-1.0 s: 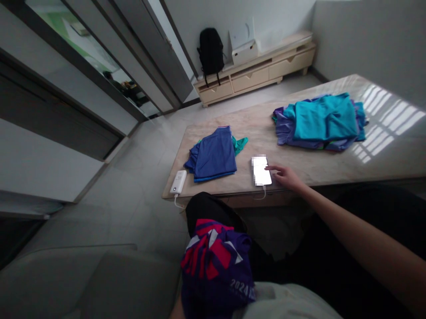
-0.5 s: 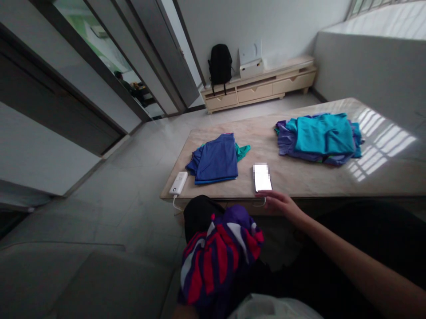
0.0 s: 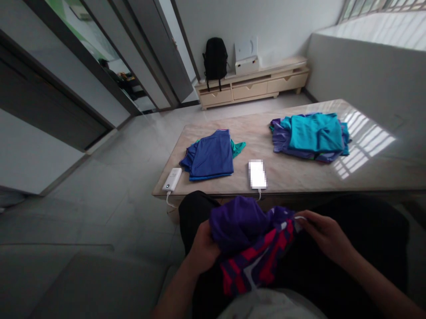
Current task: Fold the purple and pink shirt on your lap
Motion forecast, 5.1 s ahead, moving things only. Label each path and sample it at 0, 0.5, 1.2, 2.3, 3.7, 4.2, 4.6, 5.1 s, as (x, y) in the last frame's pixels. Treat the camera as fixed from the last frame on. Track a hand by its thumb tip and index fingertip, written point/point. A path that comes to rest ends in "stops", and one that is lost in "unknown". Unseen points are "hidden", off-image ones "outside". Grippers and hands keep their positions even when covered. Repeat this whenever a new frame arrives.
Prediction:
purple and pink shirt: (252, 241) (251, 263) (247, 265) (217, 226) stops
left hand: (228, 234)/(221, 218) (232, 274)/(229, 245) (243, 249)/(238, 258) (189, 222)/(183, 225) stops
right hand: (297, 220)/(291, 222) (270, 298)/(251, 241) (268, 188)/(263, 184) (269, 177)/(263, 176) stops

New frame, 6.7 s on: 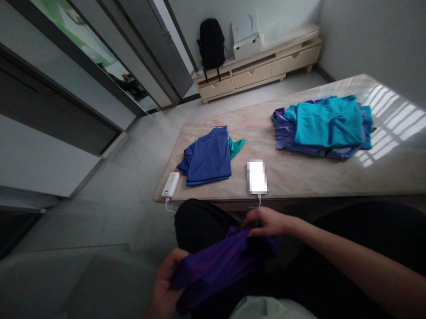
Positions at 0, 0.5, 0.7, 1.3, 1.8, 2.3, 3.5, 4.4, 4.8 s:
purple and pink shirt: (223, 263) (221, 255) (218, 251) (220, 249) (216, 237) stops
left hand: (192, 275)/(188, 267) (181, 252)/(185, 249) (180, 253)/(181, 247) (198, 261)/(180, 246) (186, 240)/(174, 231) (185, 241)/(176, 232) (185, 240)/(177, 231) stops
right hand: (249, 236)/(243, 229) (267, 176)/(262, 171) (267, 179)/(261, 179) (267, 180)/(261, 177) (270, 180)/(265, 179) (267, 182)/(262, 178) (264, 187)/(258, 183) (267, 182)/(262, 180) (268, 182)/(262, 180)

